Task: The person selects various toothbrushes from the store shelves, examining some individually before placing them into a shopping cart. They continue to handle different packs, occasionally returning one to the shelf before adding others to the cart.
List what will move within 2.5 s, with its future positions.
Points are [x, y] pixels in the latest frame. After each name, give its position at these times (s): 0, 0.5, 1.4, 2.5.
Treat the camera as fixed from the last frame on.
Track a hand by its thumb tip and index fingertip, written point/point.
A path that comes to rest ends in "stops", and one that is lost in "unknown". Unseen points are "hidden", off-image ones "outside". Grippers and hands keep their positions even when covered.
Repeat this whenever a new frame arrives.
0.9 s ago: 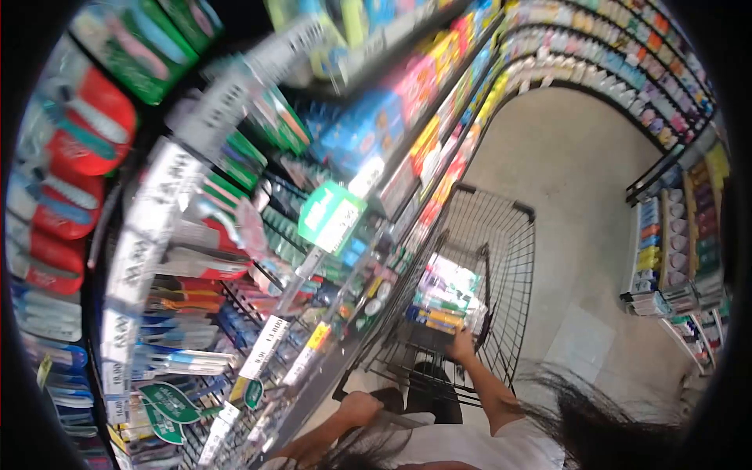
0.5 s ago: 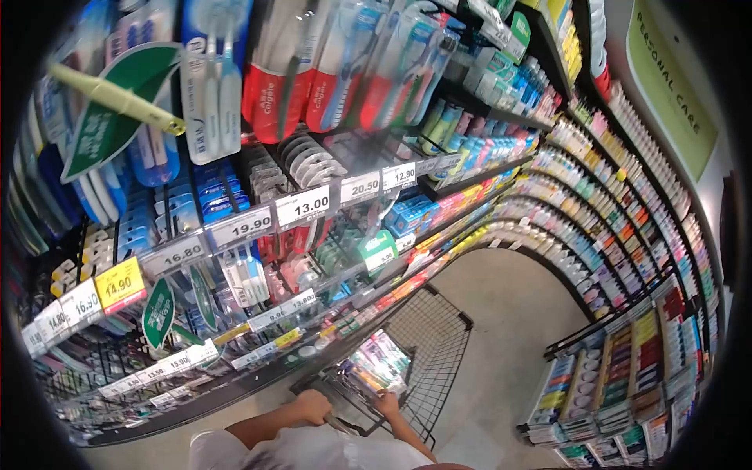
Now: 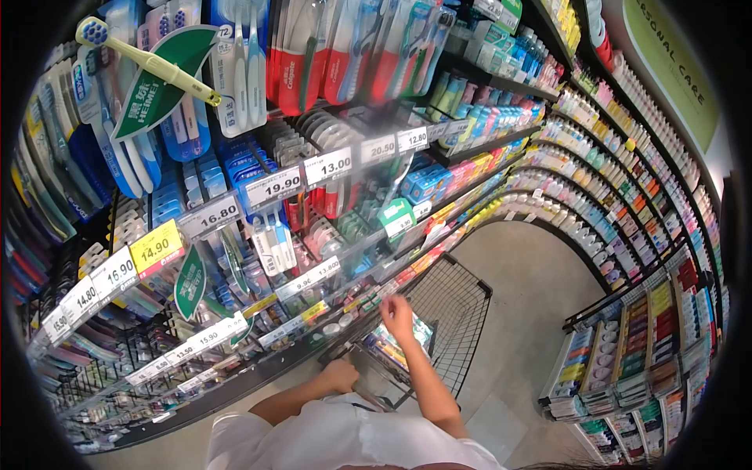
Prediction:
red and white toothbrush pack: [341, 179] [338, 183] [452, 295] [419, 311]
left hand: [350, 392]/[347, 382] [346, 395]/[345, 388] [345, 397]/[344, 391] [344, 399]/[341, 396]
right hand: [382, 305]/[387, 303] [322, 207]/[361, 186] [429, 318]/[464, 308] [420, 333]/[435, 318]

